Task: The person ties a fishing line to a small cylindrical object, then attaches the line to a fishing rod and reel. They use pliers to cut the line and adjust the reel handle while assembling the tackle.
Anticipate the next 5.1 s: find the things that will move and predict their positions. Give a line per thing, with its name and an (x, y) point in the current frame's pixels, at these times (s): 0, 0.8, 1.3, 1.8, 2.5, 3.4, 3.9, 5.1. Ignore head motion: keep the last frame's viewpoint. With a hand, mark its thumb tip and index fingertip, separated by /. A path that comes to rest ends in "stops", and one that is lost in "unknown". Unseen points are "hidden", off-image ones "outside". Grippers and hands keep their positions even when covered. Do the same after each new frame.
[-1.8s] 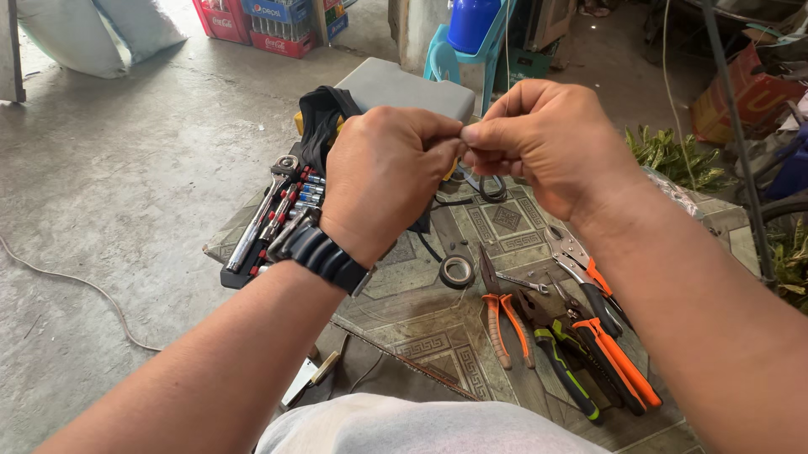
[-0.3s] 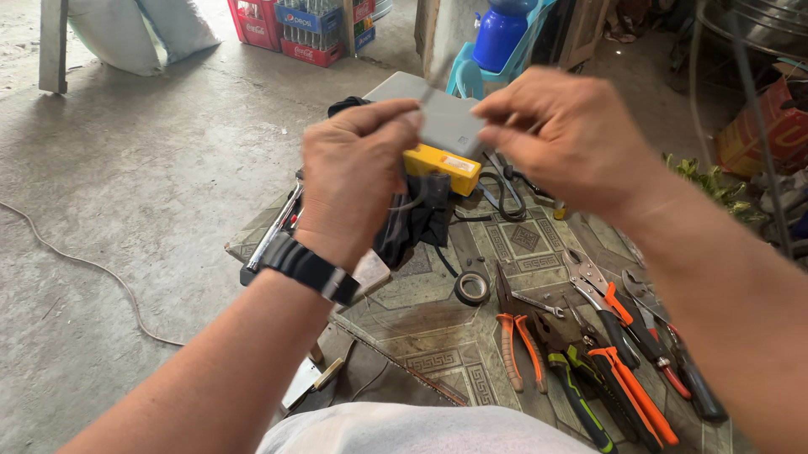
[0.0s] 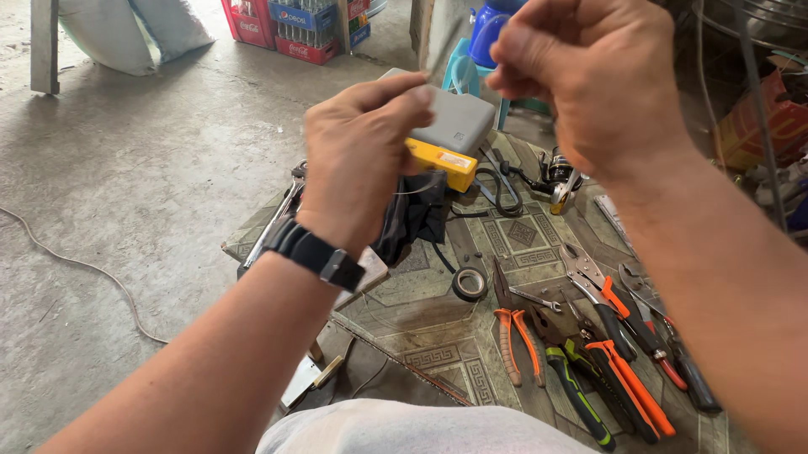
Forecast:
thin dark float stick: (439, 75) (480, 32) (501, 49) (505, 47) (483, 36) (448, 17) (455, 17) (463, 10)
thin pale fishing line: (410, 192) (433, 190) (482, 79) (483, 82) (461, 63) (434, 31) (508, 39) (438, 25)
left hand: (424, 91)/(424, 77) (462, 78)/(467, 69) (467, 87)/(468, 75) (468, 87)/(469, 75) (448, 68)/(445, 61) (434, 46)/(438, 32) (437, 48)/(440, 40) (454, 38)/(470, 27)
right hand: (507, 26)/(508, 33) (495, 67)/(497, 70) (534, 30)/(514, 52) (504, 74)/(494, 72) (521, 104)/(500, 88) outside/(567, 26) (543, 38)/(538, 49) outside/(535, 3)

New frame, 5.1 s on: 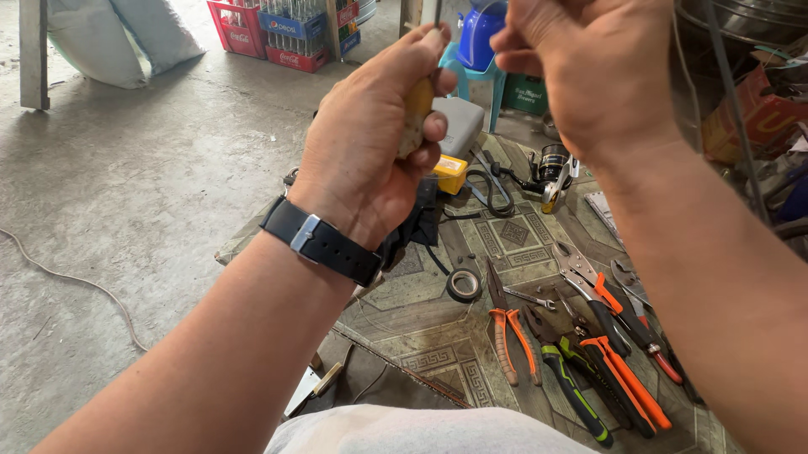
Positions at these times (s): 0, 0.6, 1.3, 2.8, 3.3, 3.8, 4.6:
yellow and white cylindrical fishing float: (414, 113) (349, 101) (316, 85) (370, 124) (385, 117) hidden hidden
thin dark float stick: (438, 11) hidden hidden hidden (410, 16) (438, 25) (459, 29)
thin pale fishing line: (414, 28) (340, 14) (383, 90) (402, 53) (389, 37) (427, 106) (419, 54)
left hand: (429, 40)/(447, 29) (361, 23)/(366, 35) (330, 8)/(328, 14) (384, 52)/(398, 49) (398, 41)/(414, 50) (415, 59)/(424, 44) (419, 62)/(431, 52)
right hand: outside/(510, 3) (492, 26)/(488, 30) (447, 85)/(445, 63) (447, 5)/(444, 32) (431, 61)/(418, 47) outside/(460, 39) (474, 44)/(468, 56)

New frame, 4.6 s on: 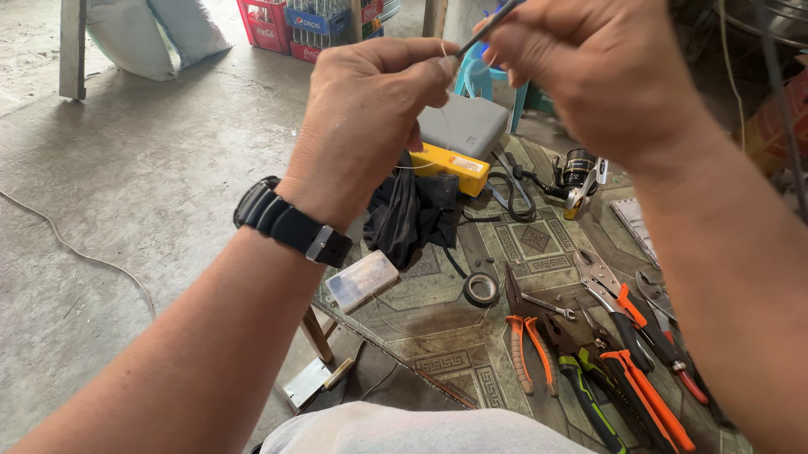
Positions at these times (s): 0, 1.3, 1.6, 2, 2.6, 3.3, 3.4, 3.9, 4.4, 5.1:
yellow and white cylindrical fishing float: hidden hidden hidden (363, 122) (388, 117) (408, 112) (411, 112) (426, 108) hidden hidden
thin dark float stick: (487, 28) (466, 41) (444, 57) (429, 32) (446, 31) (411, 46) (411, 48) (488, 50) (484, 42) (495, 61)
thin pale fishing line: (444, 53) (436, 46) (435, 60) (426, 33) (426, 138) (484, 82) (487, 79) (401, 31) (503, 44) (504, 59)
left hand: (445, 61)/(456, 52) (421, 48)/(430, 35) (424, 57)/(418, 11) (370, 54)/(310, 27) (393, 12)/(439, 64) (470, 103)/(475, 108) (484, 102)/(483, 108) (455, 38)/(449, 46) (478, 41)/(484, 21) (489, 63)/(480, 59)
right hand: (502, 44)/(495, 56) (482, 62)/(467, 27) (474, 66)/(464, 65) (474, 50)/(466, 50) (487, 50)/(479, 51) (487, 58)/(489, 64) (491, 62)/(489, 70) (517, 58)/(506, 67) (521, 52)/(523, 60) (518, 72)/(519, 78)

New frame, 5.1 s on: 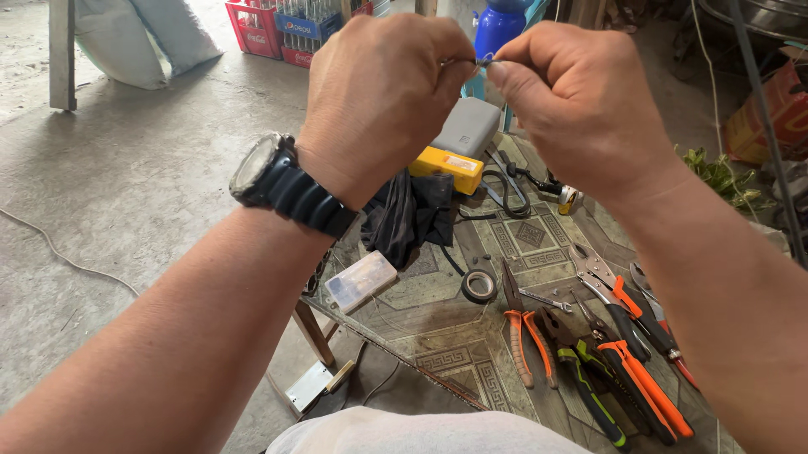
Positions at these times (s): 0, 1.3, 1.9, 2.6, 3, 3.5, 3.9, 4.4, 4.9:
yellow and white cylindrical fishing float: hidden hidden (404, 97) (439, 119) (458, 89) (491, 92) (478, 92) (498, 86) (428, 91)
thin dark float stick: (477, 62) (469, 75) (445, 89) (447, 44) (450, 44) (480, 20) (471, 27) (482, 26) (498, 26)
thin pale fishing line: (486, 59) (458, 79) (506, 22) (478, 34) (475, 115) (505, 27) (508, 17) (499, 36) (489, 58)
left hand: (471, 64)/(463, 60) (450, 77)/(439, 86) (445, 92)/(446, 74) (425, 70)/(448, 102) (467, 102)/(456, 80) (434, 155)/(436, 142) (343, 33)/(360, 45) (367, 31)/(354, 57) (437, 109)/(434, 92)
right hand: (500, 72)/(502, 77) (491, 55)/(510, 25) (455, 87)/(465, 106) (495, 45)/(487, 71) (490, 44)/(482, 70) (531, 28)/(516, 55) (516, 33)/(504, 61) (537, 19)/(532, 49) (542, 13)/(523, 48)

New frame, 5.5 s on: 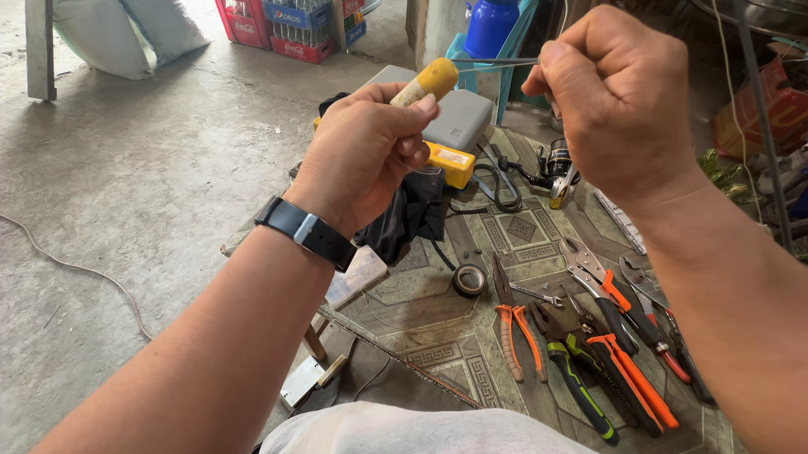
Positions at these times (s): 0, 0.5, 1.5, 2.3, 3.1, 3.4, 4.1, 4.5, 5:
yellow and white cylindrical fishing float: (425, 86) (424, 88) (430, 97) (485, 71) (520, 86) (524, 96) (528, 116) (523, 118) (518, 162)
thin dark float stick: (496, 61) (498, 72) (515, 76) (543, 57) (488, 86) (469, 96) (458, 119) (454, 120) (472, 191)
thin pale fishing line: (492, 68) (560, 22) (580, 14) (590, 6) (414, 182) (573, 11) (569, 22) (565, 25) (594, 53)
left hand: (428, 103)/(432, 94) (412, 93)/(431, 90) (430, 105)/(428, 92) (457, 88)/(447, 90) (469, 95)/(468, 98) (453, 102)/(451, 103) (422, 119)/(416, 120) (421, 120)/(415, 121) (421, 182)/(393, 110)
right hand: (552, 47)/(549, 82) (560, 44)/(550, 73) (575, 53)/(566, 76) (569, 45)/(561, 66) (523, 110)/(516, 70) (525, 121)/(522, 85) (533, 136)/(528, 107) (526, 136)/(521, 110) (526, 183)/(507, 144)

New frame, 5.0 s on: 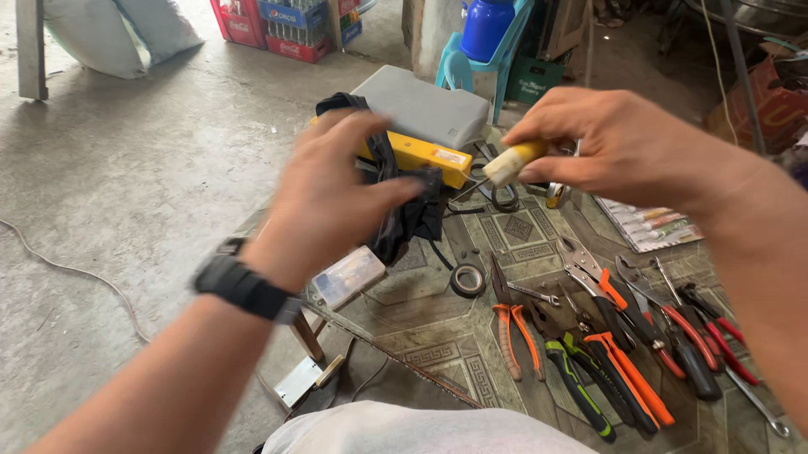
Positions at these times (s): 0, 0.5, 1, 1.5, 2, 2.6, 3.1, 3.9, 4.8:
yellow and white cylindrical fishing float: (515, 161) (470, 158) (467, 112) (471, 174) (509, 188) (522, 196) (470, 186) (456, 166) (481, 164)
thin dark float stick: (470, 190) hidden hidden hidden hidden hidden (463, 220) (448, 199) hidden
thin pale fishing line: (590, 53) hidden hidden hidden hidden hidden hidden (471, 87) (482, 86)
left hand: (420, 182)/(390, 110) (469, 143)/(483, 155) (456, 83)/(475, 97) (432, 233)/(442, 248) (553, 360)/(559, 370) (540, 335)/(555, 352) (326, 250)/(304, 247) (431, 225)/(440, 213) (533, 207)/(531, 211)
right hand: (524, 182)/(504, 144) (530, 212)/(557, 142) (553, 318)/(540, 318) (547, 381)/(537, 387) (549, 412)/(540, 420) (618, 367)/(611, 359) (501, 313)/(499, 315) (507, 246)/(496, 242) (582, 221)/(567, 214)

